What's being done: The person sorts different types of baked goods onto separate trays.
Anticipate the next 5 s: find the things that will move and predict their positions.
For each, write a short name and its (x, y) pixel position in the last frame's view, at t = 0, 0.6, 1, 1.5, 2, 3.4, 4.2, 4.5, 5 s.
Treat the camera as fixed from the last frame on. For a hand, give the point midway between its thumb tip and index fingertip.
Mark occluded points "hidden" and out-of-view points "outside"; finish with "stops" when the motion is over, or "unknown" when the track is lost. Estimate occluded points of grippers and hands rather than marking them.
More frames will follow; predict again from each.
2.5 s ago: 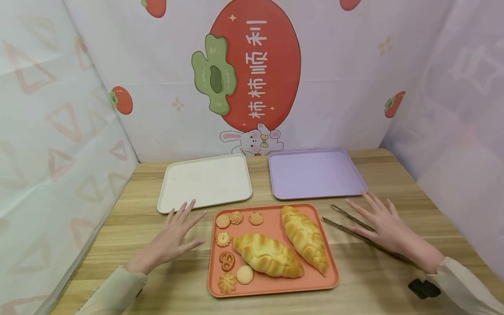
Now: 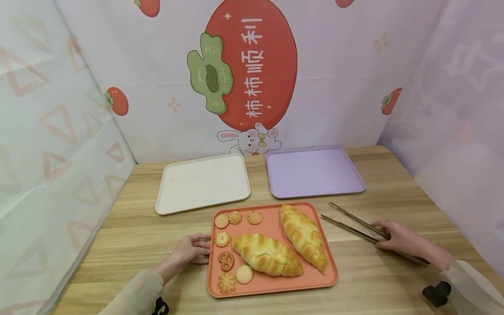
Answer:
metal tongs: (371, 234) (369, 229) (366, 222) (358, 221) (349, 228) (344, 230) (332, 211) (318, 200) (293, 185)
slender golden croissant: (303, 237) (303, 237) (303, 237) (303, 237) (303, 237) (304, 236) (292, 215) (280, 206) (259, 191)
right hand: (375, 238) (378, 236) (378, 230) (370, 229) (361, 233) (353, 234) (344, 219) (329, 210) (305, 194)

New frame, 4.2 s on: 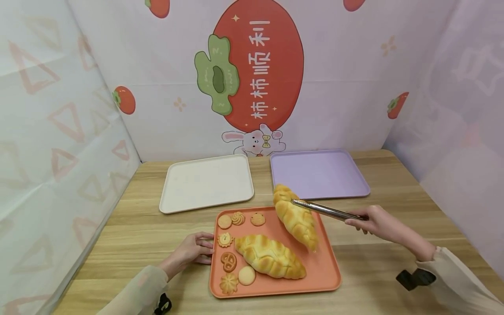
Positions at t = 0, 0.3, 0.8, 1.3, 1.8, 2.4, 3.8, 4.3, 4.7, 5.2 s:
metal tongs: (337, 214) (323, 202) (298, 187) (276, 180) (262, 176) (257, 175) (257, 175) (258, 173) (261, 175) (267, 188)
slender golden croissant: (295, 217) (283, 208) (263, 192) (245, 185) (235, 181) stops
right hand: (348, 223) (333, 213) (309, 197) (284, 187) (269, 183) (261, 182) (263, 184) (264, 182) (269, 184) (276, 196)

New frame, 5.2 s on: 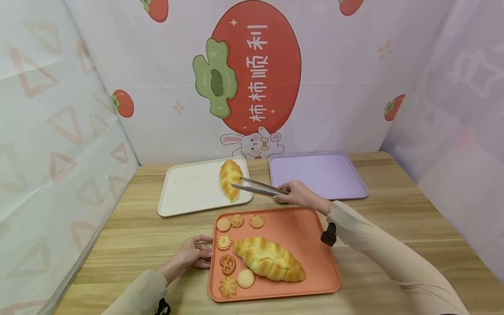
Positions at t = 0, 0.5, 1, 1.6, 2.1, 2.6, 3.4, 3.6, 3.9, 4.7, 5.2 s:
metal tongs: (265, 190) (274, 204) (285, 220) (296, 235) (302, 241) (304, 245) (304, 248) (303, 249) (303, 248) (296, 232) (286, 222)
plump golden croissant: (269, 260) (269, 260) (269, 260) (269, 260) (269, 260) (269, 260) (269, 259) (269, 259) (269, 259) (261, 238) (251, 226)
right hand: (274, 198) (283, 211) (295, 228) (307, 240) (314, 246) (315, 249) (314, 254) (313, 254) (313, 253) (305, 237) (293, 229)

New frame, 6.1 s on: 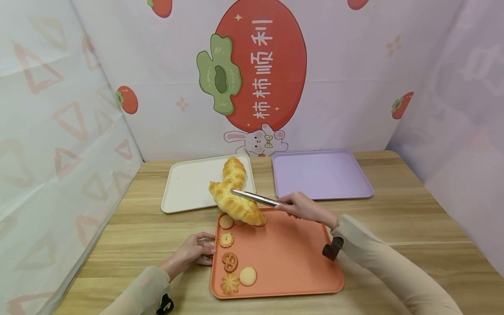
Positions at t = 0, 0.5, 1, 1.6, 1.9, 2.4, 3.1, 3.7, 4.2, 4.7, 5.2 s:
metal tongs: (267, 201) (253, 193) (245, 190) (237, 187) (234, 187) (231, 185) (228, 186) (228, 185) (230, 187) (236, 189) (247, 193)
plump golden croissant: (236, 204) (224, 194) (218, 191) (213, 187) (211, 187) stops
right hand: (275, 210) (261, 201) (252, 199) (241, 196) (238, 195) (234, 194) (233, 196) (233, 195) (236, 197) (244, 199) (256, 201)

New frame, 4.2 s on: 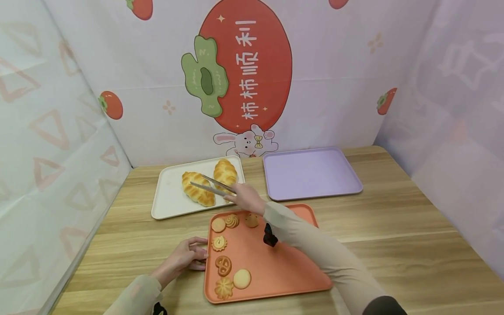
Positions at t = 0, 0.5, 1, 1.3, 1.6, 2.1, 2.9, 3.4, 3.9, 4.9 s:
metal tongs: (220, 190) (226, 192) (237, 195) (245, 198) (252, 202) (273, 213) (284, 225) (285, 227) (284, 228) (287, 221)
right hand: (227, 199) (234, 201) (247, 203) (255, 207) (263, 211) (281, 219) (293, 232) (295, 233) (294, 235) (296, 228)

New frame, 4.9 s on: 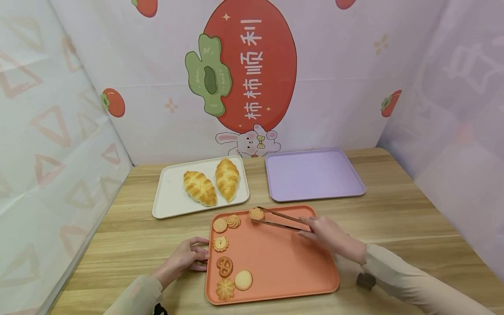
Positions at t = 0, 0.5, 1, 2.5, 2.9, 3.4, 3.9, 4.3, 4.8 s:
metal tongs: (290, 222) (296, 212) (299, 202) (307, 184) (307, 184) (308, 184) (309, 185) (307, 190) (302, 195)
round chocolate chip cookie: (256, 214) (262, 201) (268, 190) (283, 174) stops
right hand: (299, 229) (304, 220) (306, 209) (316, 195) (316, 194) (317, 195) (319, 196) (317, 201) (311, 203)

